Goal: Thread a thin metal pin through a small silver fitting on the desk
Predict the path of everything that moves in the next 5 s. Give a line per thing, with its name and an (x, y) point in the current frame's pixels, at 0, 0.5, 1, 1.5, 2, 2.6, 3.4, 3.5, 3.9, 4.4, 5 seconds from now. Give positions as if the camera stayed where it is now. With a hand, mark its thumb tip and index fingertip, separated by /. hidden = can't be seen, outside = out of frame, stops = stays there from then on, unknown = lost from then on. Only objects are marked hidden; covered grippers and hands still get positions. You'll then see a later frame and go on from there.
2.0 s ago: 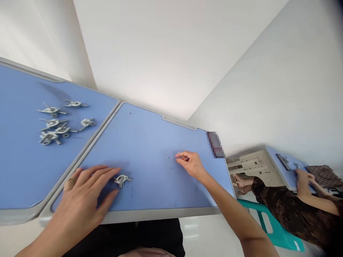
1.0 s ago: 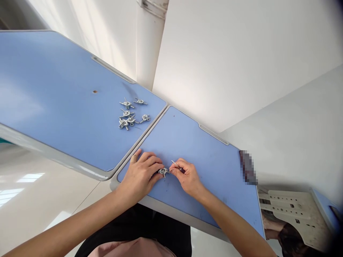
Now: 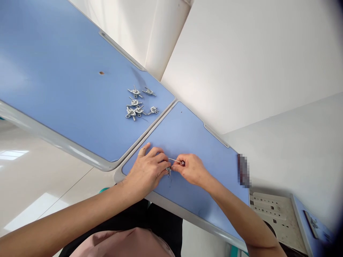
thin pin-like screwdriver with clear handle: (179, 162) (182, 162) (182, 173) (179, 173) (182, 169) (178, 168) (178, 162) stops
right hand: (158, 165)/(160, 168) (159, 165)/(160, 164) (170, 174)/(163, 169) (167, 174)/(162, 171) (162, 169)/(160, 163) (159, 166)/(160, 171) (158, 167)/(160, 167) stops

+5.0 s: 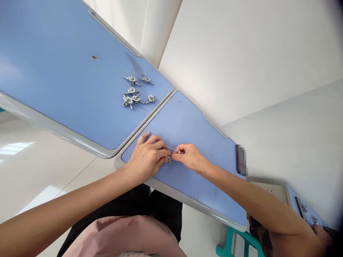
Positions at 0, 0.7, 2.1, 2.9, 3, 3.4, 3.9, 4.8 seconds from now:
thin pin-like screwdriver with clear handle: (177, 151) (186, 166) (182, 157) (182, 157) (183, 157) (179, 156) (179, 155) (183, 154)
right hand: (155, 156)/(159, 157) (171, 166)/(167, 164) (165, 155)/(169, 156) (174, 155)/(172, 159) (173, 157)/(173, 161) (177, 154)/(171, 156) (165, 158)/(167, 161) (182, 159)/(170, 153)

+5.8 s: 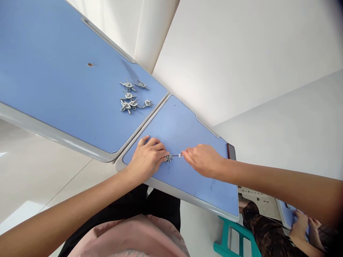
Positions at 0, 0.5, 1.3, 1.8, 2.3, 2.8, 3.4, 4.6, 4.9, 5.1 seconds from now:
thin pin-like screwdriver with clear handle: (181, 155) (184, 156) (183, 158) (183, 157) (181, 158) (180, 154) (188, 157) (189, 157) (190, 156) (190, 159)
left hand: (152, 154)/(154, 155) (152, 154)/(154, 155) (152, 154)/(154, 155) (152, 153)/(154, 155) (152, 153)/(154, 154) (152, 154)/(154, 156) (157, 158)/(159, 157) (161, 157)/(160, 155) stops
right hand: (172, 156)/(176, 163) (172, 151)/(174, 160) (178, 157)/(170, 156) (179, 164)/(174, 165) (168, 159)/(169, 159) (166, 149)/(172, 154) (171, 155)/(170, 155) (172, 152)/(177, 157) (175, 152)/(172, 154) (175, 158)/(172, 156)

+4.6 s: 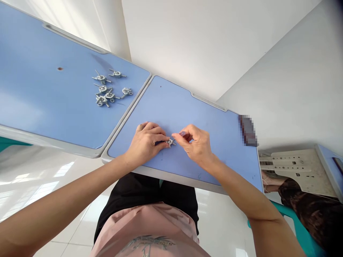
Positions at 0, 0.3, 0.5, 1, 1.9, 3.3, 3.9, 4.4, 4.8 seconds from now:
thin pin-like screwdriver with clear handle: (182, 135) (182, 133) (182, 137) (183, 134) (191, 141) (187, 139) stops
left hand: (155, 142)/(155, 140) (155, 142)/(155, 140) (156, 141)/(155, 141) (155, 142)/(155, 140) (155, 142)/(155, 140) (158, 138)/(161, 138) (158, 140)/(162, 139) stops
right hand: (159, 133)/(168, 138) (161, 131)/(161, 135) (162, 138)/(160, 137) (162, 133)/(158, 135) (170, 142)/(169, 142) (180, 139)/(172, 142) (182, 140)/(172, 143) (184, 141)/(176, 144) (181, 142)/(176, 146)

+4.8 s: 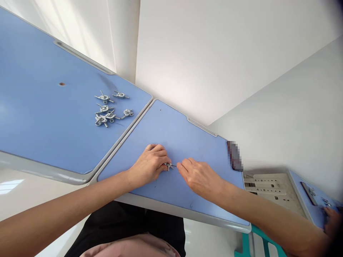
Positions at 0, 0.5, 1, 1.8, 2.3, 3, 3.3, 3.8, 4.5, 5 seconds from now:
thin pin-like screwdriver with clear handle: (179, 166) (181, 164) (180, 162) (183, 162) (181, 162) (180, 163) (181, 161) (182, 161) (191, 173) (187, 174)
right hand: (175, 169)/(169, 172) (172, 165)/(167, 163) (170, 162)/(169, 162) (165, 163)/(178, 162) (162, 164)/(175, 163) (165, 161)/(168, 160) (165, 163)/(171, 163) (168, 162)/(175, 163) (177, 166)/(177, 178) unknown

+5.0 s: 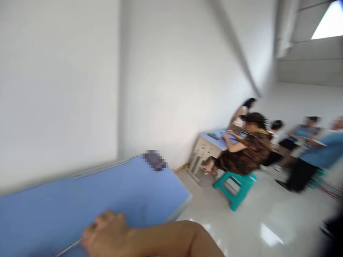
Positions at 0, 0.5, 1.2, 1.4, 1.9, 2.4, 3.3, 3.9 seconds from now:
small silver metal fitting: (75, 227) (80, 229) (68, 223) (65, 220) (68, 221) (67, 221) (60, 214) (62, 211)
thin pin-like screwdriver with clear handle: (99, 207) (102, 210) (91, 200) (94, 203) (87, 209) (90, 211) (76, 219) (80, 217)

